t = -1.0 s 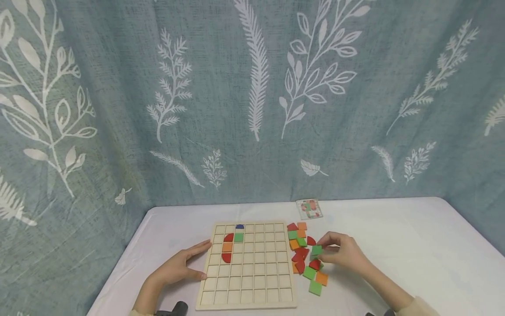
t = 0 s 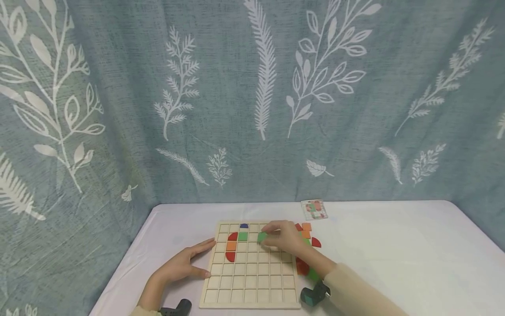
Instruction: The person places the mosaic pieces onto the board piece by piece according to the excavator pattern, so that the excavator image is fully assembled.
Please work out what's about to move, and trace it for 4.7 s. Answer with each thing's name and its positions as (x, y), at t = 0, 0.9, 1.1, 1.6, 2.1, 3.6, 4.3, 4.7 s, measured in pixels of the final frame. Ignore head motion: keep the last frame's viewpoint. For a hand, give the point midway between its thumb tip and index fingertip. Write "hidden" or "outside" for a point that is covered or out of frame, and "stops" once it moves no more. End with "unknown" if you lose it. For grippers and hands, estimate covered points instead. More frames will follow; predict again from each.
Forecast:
red quarter-circle tile: (307, 254) (307, 254) (307, 254) (307, 254) (307, 254) (299, 252) (248, 247) (244, 247)
right hand: (252, 234) (242, 235) (241, 234) (242, 232) (278, 223) (287, 244) (240, 240) (235, 239)

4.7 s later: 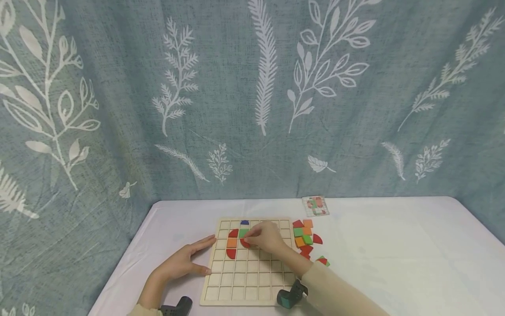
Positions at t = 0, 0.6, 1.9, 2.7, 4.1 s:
bright green square tile: (324, 259) (324, 259) (324, 259) (324, 259) (336, 259)
right hand: (235, 236) (232, 239) (243, 235) (299, 235) (316, 257)

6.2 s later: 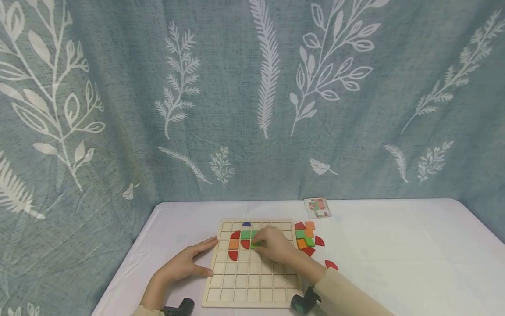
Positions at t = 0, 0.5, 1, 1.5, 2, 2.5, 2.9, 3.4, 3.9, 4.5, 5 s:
bright green square tile: (317, 274) (317, 274) (317, 274) (317, 274) (318, 273) (317, 274) (317, 272) (317, 270) (285, 260) (251, 257) (243, 256)
right hand: (243, 243) (242, 246) (265, 244) (300, 254) (303, 267) (302, 271) (303, 269) (301, 266) (272, 258) (240, 255) (233, 255)

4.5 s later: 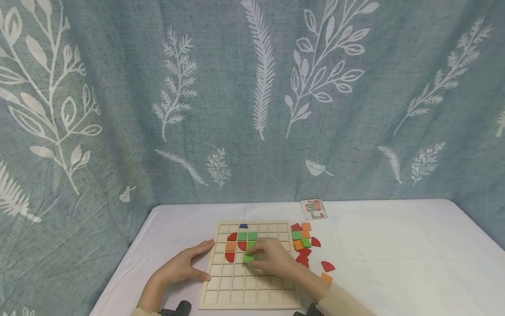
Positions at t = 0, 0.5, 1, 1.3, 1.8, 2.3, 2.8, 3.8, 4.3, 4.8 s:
bright green square tile: (319, 291) (319, 291) (319, 291) (319, 291) (319, 291) (320, 291) (319, 292) (273, 260) (251, 257) (250, 257)
right hand: (237, 256) (230, 256) (229, 257) (250, 251) (290, 271) (304, 289) (302, 289) (262, 258) (239, 257) (240, 258)

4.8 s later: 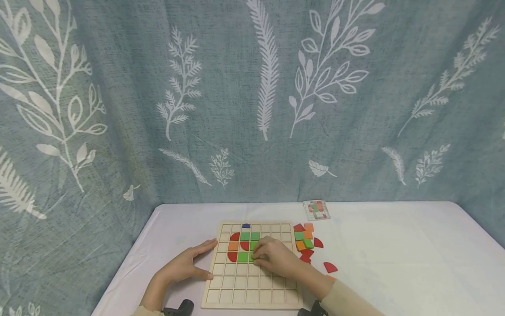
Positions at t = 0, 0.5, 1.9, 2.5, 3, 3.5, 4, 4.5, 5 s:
orange square tile: (309, 226) (309, 226) (309, 227) (313, 226) (290, 236) (251, 261) (243, 270) stops
right hand: (243, 258) (242, 260) (297, 224) (301, 225) (279, 234) (241, 260) (231, 267) (231, 269) (238, 260)

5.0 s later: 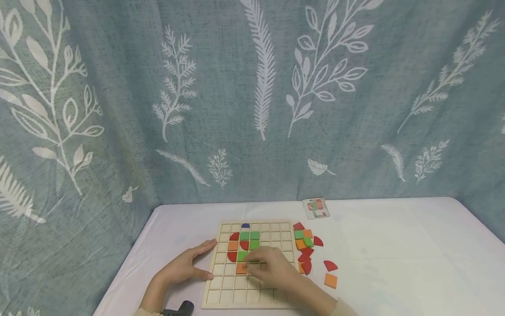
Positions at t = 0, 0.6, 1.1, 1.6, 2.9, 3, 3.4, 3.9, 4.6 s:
bright green square tile: (308, 241) (308, 241) (308, 242) (314, 239) (242, 282) stops
right hand: (237, 260) (295, 236) (296, 240) (300, 238) (230, 279) (229, 280) (228, 281) (228, 279) (283, 230)

